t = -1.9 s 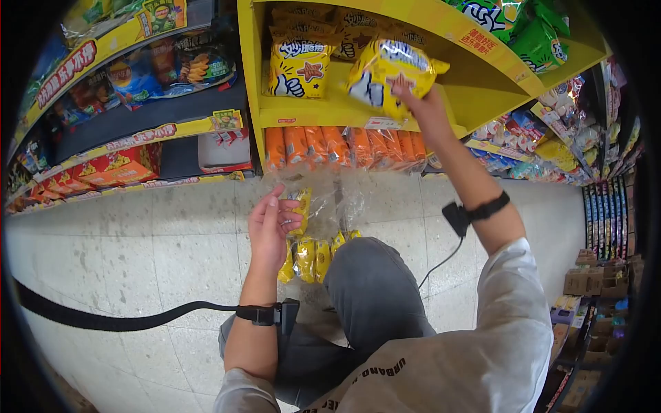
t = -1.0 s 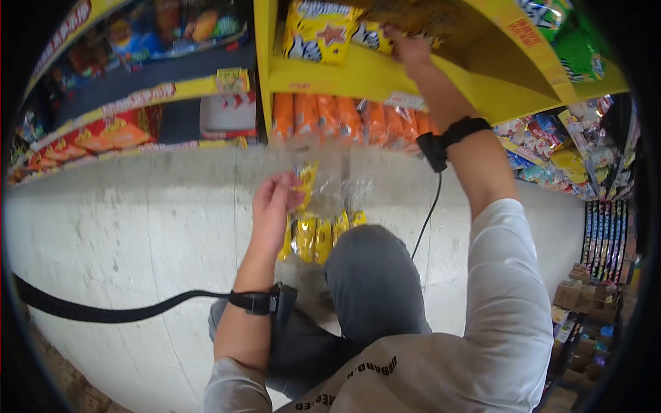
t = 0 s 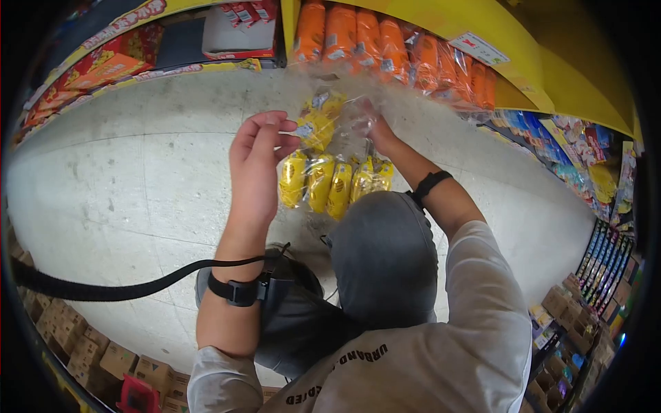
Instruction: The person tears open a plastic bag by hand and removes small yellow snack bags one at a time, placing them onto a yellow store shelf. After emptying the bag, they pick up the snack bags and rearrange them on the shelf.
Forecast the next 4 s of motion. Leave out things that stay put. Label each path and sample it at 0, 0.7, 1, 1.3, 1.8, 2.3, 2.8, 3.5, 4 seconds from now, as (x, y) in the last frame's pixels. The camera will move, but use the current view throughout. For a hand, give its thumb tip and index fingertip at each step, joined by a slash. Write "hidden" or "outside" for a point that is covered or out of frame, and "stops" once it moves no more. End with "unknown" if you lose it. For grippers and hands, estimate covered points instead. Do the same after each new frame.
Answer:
yellow snack bag: (320, 120) (328, 141) (345, 145) (398, 167) (365, 373) (438, 176) (432, 256) outside outside
large clear plastic bag: (339, 142) (324, 162) (341, 178) stops
left hand: (275, 123)/(284, 115) (275, 115)/(284, 108) (283, 108)/(290, 102) (312, 119)/(315, 116) (307, 126)/(385, 156) (364, 162)/(325, 97) (377, 212)/(363, 121) (305, 138)/(301, 120) (307, 128)/(307, 118)
right hand: (359, 112)/(356, 120) (352, 131)/(352, 115) (388, 147)/(391, 134) (442, 140)/(448, 120) (443, 218)/(436, 174) (428, 176)/(414, 134) (405, 208)/(431, 121) outside outside

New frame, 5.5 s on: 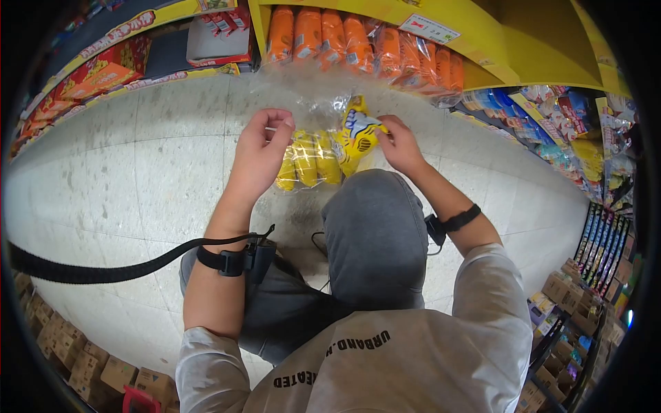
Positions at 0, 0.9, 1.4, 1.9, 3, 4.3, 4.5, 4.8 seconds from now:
yellow snack bag: (357, 135) (354, 94) (539, 32) outside hidden hidden hidden hidden
yellow snack bag: (328, 160) (328, 160) (328, 160) (328, 160) (377, 148) (369, 134) (365, 141) (467, 72)
left hand: (289, 122)/(288, 116) (328, 117)/(324, 94) (328, 111)/(317, 68) (309, 122)/(307, 102) (295, 121)/(294, 109) (355, 128)/(344, 108) (360, 136)/(348, 114) (324, 113)/(326, 95)
right hand: (376, 135)/(374, 129) (395, 168)/(416, 162) (458, 56)/(472, 48) outside (381, 131)/(387, 132) (406, 175)/(444, 125) (377, 185)/(396, 114) (487, 69)/(487, 65)

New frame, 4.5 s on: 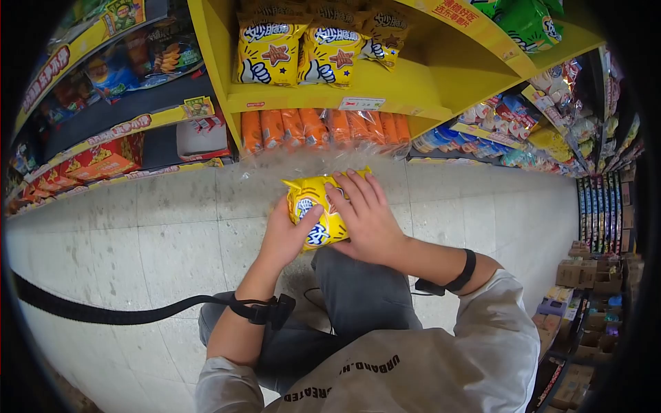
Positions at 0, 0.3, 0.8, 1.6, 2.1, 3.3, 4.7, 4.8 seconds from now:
yellow snack bag: (322, 210) (388, 134) (387, 60) stops
yellow snack bag: (326, 212) (326, 212) (326, 212) (326, 212) (326, 212) (326, 205) (334, 268) (348, 276)
yellow snack bag: (303, 220) (303, 220) (303, 220) (303, 220) (303, 220) (305, 194) (321, 203) (317, 225)
large clear plastic bag: (310, 168) (310, 168) (310, 168) (310, 168) (306, 186) (336, 171) stops
left hand: (317, 207)/(308, 192) (289, 196)/(289, 182) (298, 208)/(295, 199) (270, 202)/(270, 193) (267, 206)/(265, 197) (295, 214)/(277, 218) (286, 191)/(310, 202) (274, 187)/(313, 201)
right hand: (337, 238)/(334, 186) (396, 129)/(402, 122) (380, 55)/(404, 52) (358, 208)/(356, 205) (308, 213)/(311, 208) (343, 181)/(333, 189) (372, 219)/(356, 229) (373, 233)/(363, 244)

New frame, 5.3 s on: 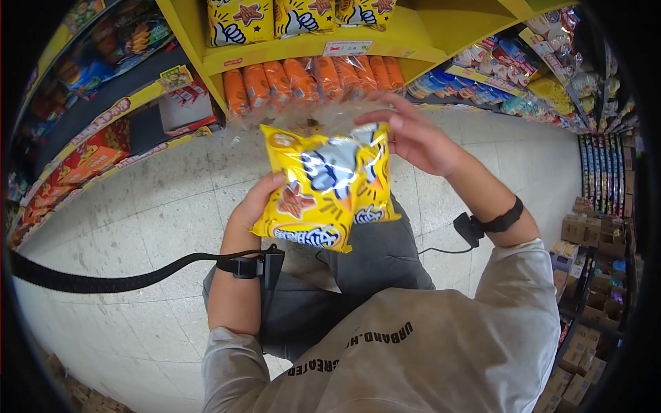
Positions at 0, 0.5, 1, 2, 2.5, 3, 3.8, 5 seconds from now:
yellow snack bag: (372, 181) (366, 147) (395, 94) outside outside outside outside outside
yellow snack bag: (312, 188) (290, 170) (315, 158) (311, 149) (313, 150) (307, 147) (305, 138) (339, 115)
left hand: (278, 175)/(303, 169) (234, 165)/(273, 151) (287, 160)/(300, 147) (290, 161)/(286, 143) (295, 163)/(290, 147) (291, 160)/(285, 144) (296, 153)/(282, 135) (325, 173)/(297, 127)
right hand: (384, 134)/(363, 125) (384, 155)/(362, 149) (415, 112)/(412, 102) outside outside outside (321, 137)/(327, 116) (354, 110)/(352, 102)

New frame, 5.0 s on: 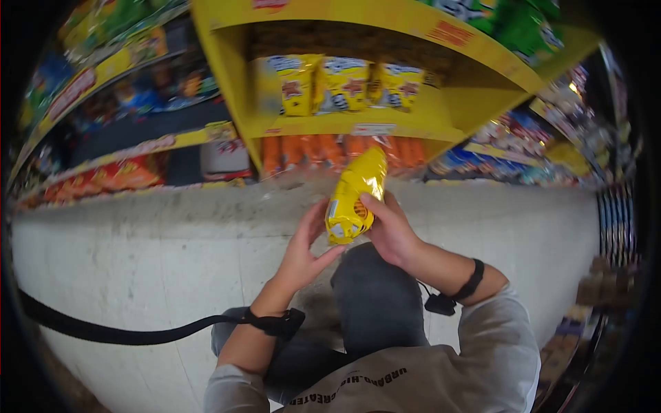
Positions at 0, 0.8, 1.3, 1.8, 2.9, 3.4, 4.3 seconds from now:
large clear plastic bag: (320, 196) (320, 196) (320, 196) (320, 196) (320, 196) (320, 196) (350, 214)

